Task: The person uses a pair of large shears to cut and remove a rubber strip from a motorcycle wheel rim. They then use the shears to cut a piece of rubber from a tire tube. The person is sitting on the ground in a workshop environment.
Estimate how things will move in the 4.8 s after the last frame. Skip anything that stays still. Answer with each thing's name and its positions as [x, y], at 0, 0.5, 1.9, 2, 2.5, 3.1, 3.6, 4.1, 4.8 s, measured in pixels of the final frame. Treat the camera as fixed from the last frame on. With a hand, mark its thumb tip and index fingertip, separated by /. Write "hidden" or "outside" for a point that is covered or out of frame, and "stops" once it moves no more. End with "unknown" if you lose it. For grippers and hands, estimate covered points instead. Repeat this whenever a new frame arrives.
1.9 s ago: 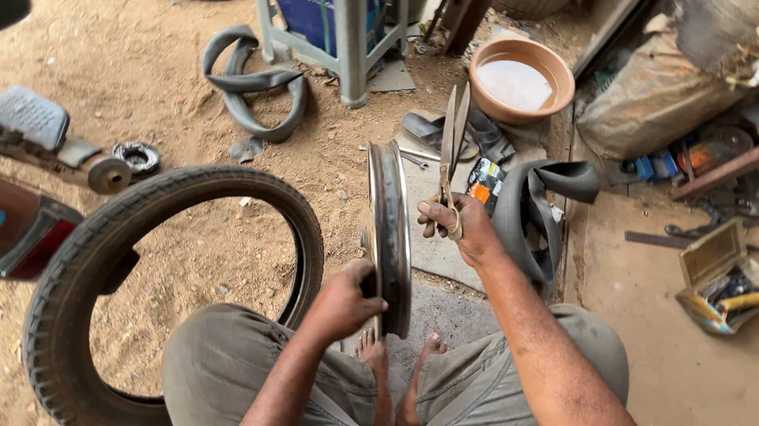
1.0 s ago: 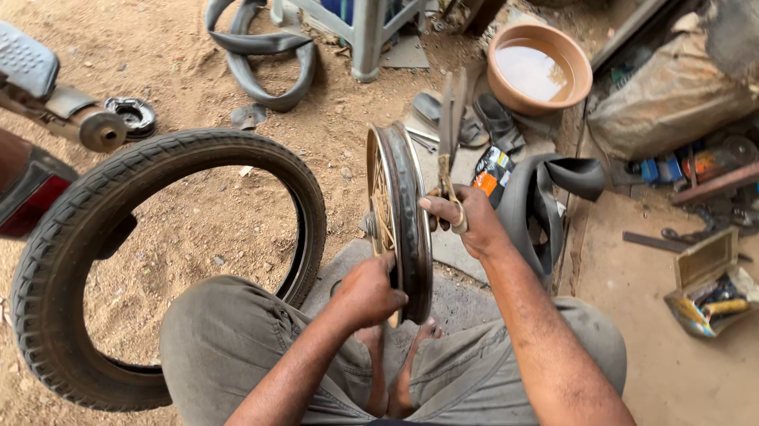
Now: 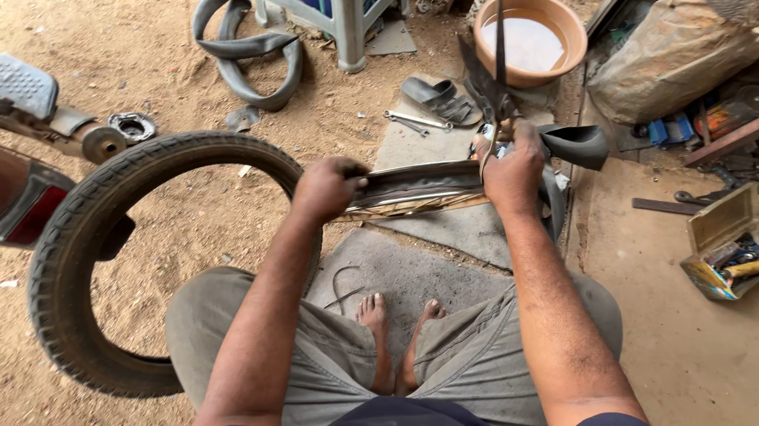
spoked metal wheel rim: [417, 189] [409, 164] [391, 194] [394, 189] [403, 187] [401, 186] [402, 186] [403, 189] [388, 199]
large brass-handled shears: [499, 101] [463, 138] [439, 138] [436, 141] [443, 137] [443, 135] [437, 138] [428, 143] [407, 162]
long dark rubber strip: [417, 180] [409, 155] [399, 178] [398, 174] [402, 170] [401, 169] [402, 168] [399, 158] [386, 168]
left hand: [367, 181]/[367, 171] [399, 171]/[397, 162] [396, 122]/[388, 138] [393, 114]/[388, 135] [370, 148]/[376, 161] [381, 174]/[381, 180] [382, 164]/[379, 155] [385, 173]/[385, 166] [382, 172]/[379, 177]
right hand: [477, 140]/[503, 132] [431, 173]/[435, 170] [416, 187]/[418, 184] [415, 187]/[414, 187] [419, 182]/[420, 185] [417, 180]/[421, 185] [415, 183]/[419, 189] [410, 190]/[415, 197] [405, 193]/[407, 200]

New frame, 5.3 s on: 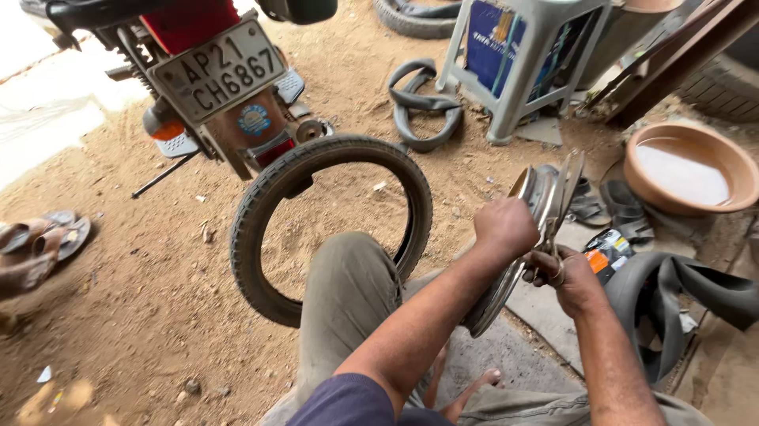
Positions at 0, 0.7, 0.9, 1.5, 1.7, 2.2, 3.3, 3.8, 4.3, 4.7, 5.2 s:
spoked metal wheel rim: [518, 251] [507, 246] [511, 250] [514, 259] [513, 261] [520, 263] [525, 262] [528, 249] [525, 237] [522, 236] [524, 260]
large brass-handled shears: [557, 222] [559, 217] [563, 221] [544, 246] [544, 250] [550, 250] [551, 247] [575, 209] [572, 193] [572, 192] [551, 224]
long dark rubber strip: [540, 195] [531, 188] [539, 191] [518, 242] [516, 246] [520, 243] [527, 237] [519, 260] [476, 282] [490, 223] [525, 184]
left hand: [525, 227]/[519, 228] [541, 240]/[527, 233] [548, 237]/[534, 236] [518, 251]/[513, 252] [516, 247]/[517, 244] [507, 238]/[511, 239] [526, 230]/[521, 238] [527, 294]/[518, 297] [463, 337]/[456, 328] [471, 239]/[469, 243] [519, 176]/[528, 172]
right hand: [533, 251]/[530, 255] [537, 254]/[535, 255] [540, 261]/[535, 262] [517, 290]/[520, 291] [515, 294]/[519, 290] [520, 294]/[523, 291] [528, 288]/[526, 286] [543, 242]/[545, 246] [546, 219]/[552, 223] [538, 227]/[539, 230] [533, 270]/[534, 263]

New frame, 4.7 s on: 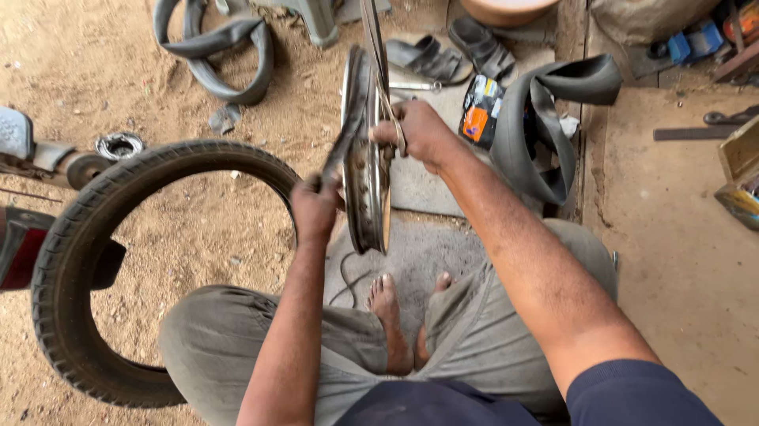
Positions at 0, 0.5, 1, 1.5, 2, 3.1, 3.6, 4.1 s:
spoked metal wheel rim: [365, 151] [380, 173] [389, 171] [417, 152] [426, 164] [474, 141] [472, 140] [469, 116]
large brass-handled shears: [382, 77] [383, 123] [393, 133] [449, 25] [454, 34] [607, 16] hidden hidden
long dark rubber strip: [340, 148] [337, 94] [326, 114] [370, 118] [376, 144] [311, 204] [378, 148] [398, 158]
left hand: [332, 176]/[334, 180] [324, 90]/[331, 79] [338, 118]/[333, 102] [359, 119]/[355, 128] [364, 139]/[361, 147] [287, 216]/[253, 228] [392, 146]/[382, 152] [416, 148]/[410, 162]
right hand: [373, 134]/[378, 134] [391, 180]/[392, 169] [414, 184]/[413, 167] [441, 97]/[453, 93] [444, 85]/[459, 88] [561, 66]/[566, 66] [551, 60]/[560, 56] [522, 53]/[541, 58]

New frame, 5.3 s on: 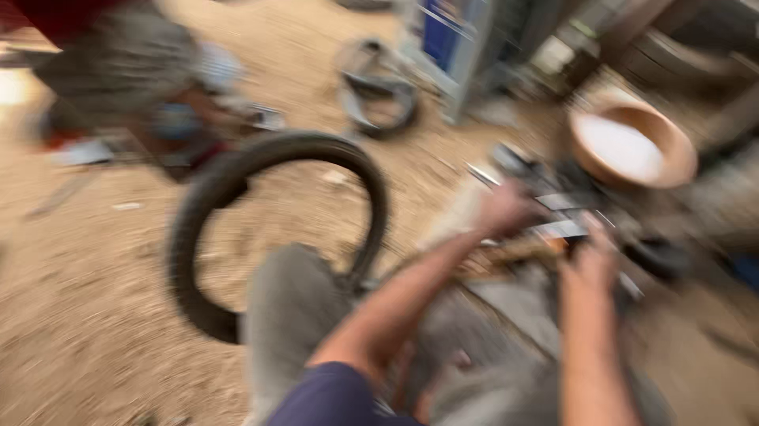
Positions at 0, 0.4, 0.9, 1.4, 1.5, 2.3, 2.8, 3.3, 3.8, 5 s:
spoked metal wheel rim: [540, 237] [526, 240] [546, 241] [541, 241] [544, 239] [577, 237] [568, 234] [563, 226] stops
large brass-handled shears: hidden [653, 227] [680, 239] [680, 240] [673, 239] [667, 219] [661, 222] [711, 239] [448, 291] [481, 197]
long dark rubber strip: hidden [458, 237] [406, 245] [449, 266] [451, 264] [468, 271] [397, 269] [393, 240] [392, 208] [432, 185]
left hand: [547, 214]/[535, 214] [456, 233]/[444, 242] [376, 245]/[368, 254] [466, 254]/[447, 233] [493, 243]/[474, 238] [508, 243]/[501, 245] [392, 220]/[390, 223] [388, 192]/[388, 184] [398, 149]/[402, 121] [414, 169]/[406, 126]
right hand: [588, 217]/[585, 214] [606, 214]/[615, 215] [640, 219]/[639, 224] [639, 217]/[632, 222] [639, 216]/[627, 223] [607, 212]/[608, 215] [624, 208]/[622, 209] [702, 218]/[667, 233] [438, 282]/[437, 293] [427, 218]/[438, 211]

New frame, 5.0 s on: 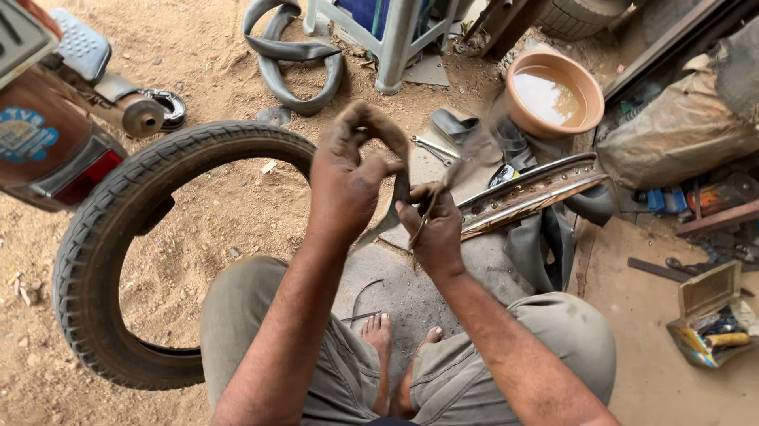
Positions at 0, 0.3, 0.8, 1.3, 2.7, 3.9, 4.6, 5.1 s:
large brass-handled shears: [448, 180] [456, 162] [469, 157] [506, 145] [415, 221] [416, 221] [410, 225] [417, 222]
long dark rubber strip: [397, 172] [394, 193] [419, 217] [420, 214] [395, 185] [401, 183] [395, 186] [401, 187]
left hand: [379, 157]/[364, 106] [350, 158]/[338, 160] [379, 155]/[363, 160] [423, 199]/[425, 194] [400, 174]/[380, 131] [407, 180]/[387, 130] [398, 172]/[391, 135] [404, 181]/[380, 129]
right hand: [394, 207]/[404, 197] [425, 221]/[421, 209] [429, 206]/[427, 203] [447, 185]/[454, 191] [404, 256]/[409, 267] [402, 256]/[404, 267] [395, 263]/[399, 270] [405, 255]/[409, 268]

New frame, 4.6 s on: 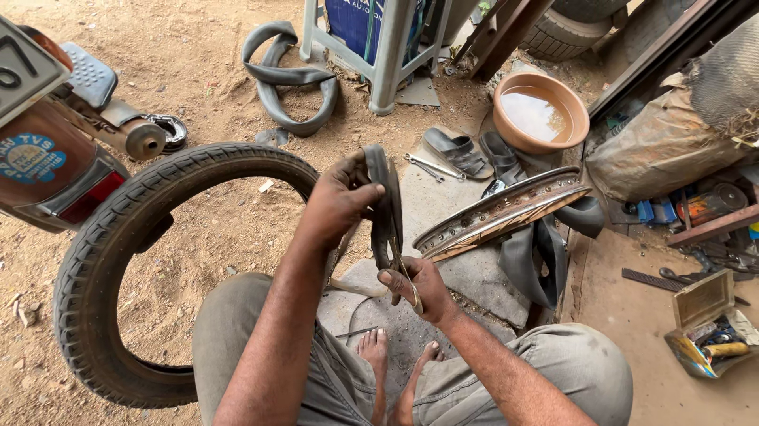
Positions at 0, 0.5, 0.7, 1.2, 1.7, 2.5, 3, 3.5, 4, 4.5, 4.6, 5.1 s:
long dark rubber strip: [379, 201] [386, 202] [382, 202] [387, 203] [381, 204] [383, 204] [386, 201] [389, 200] [392, 202] [394, 205] [394, 204] [381, 209]
left hand: [382, 188]/[375, 152] [388, 196]/[364, 147] [381, 196]/[360, 145] [392, 199]/[372, 148] [385, 195]/[369, 150] [385, 190]/[366, 149] [392, 202]/[377, 154] [392, 202]/[374, 148] [394, 210]/[376, 152] [397, 221]/[384, 158] [396, 222]/[384, 161] [381, 192]/[373, 156]
right hand: [382, 277]/[387, 284] [392, 268]/[397, 282] [385, 268]/[395, 285] [388, 272]/[391, 277] [386, 270]/[391, 282] [385, 269]/[395, 285] [386, 267]/[393, 278] [385, 266]/[395, 283] [389, 260]/[396, 278] [388, 267]/[393, 277] [389, 266]/[396, 278] [383, 274]/[392, 287]

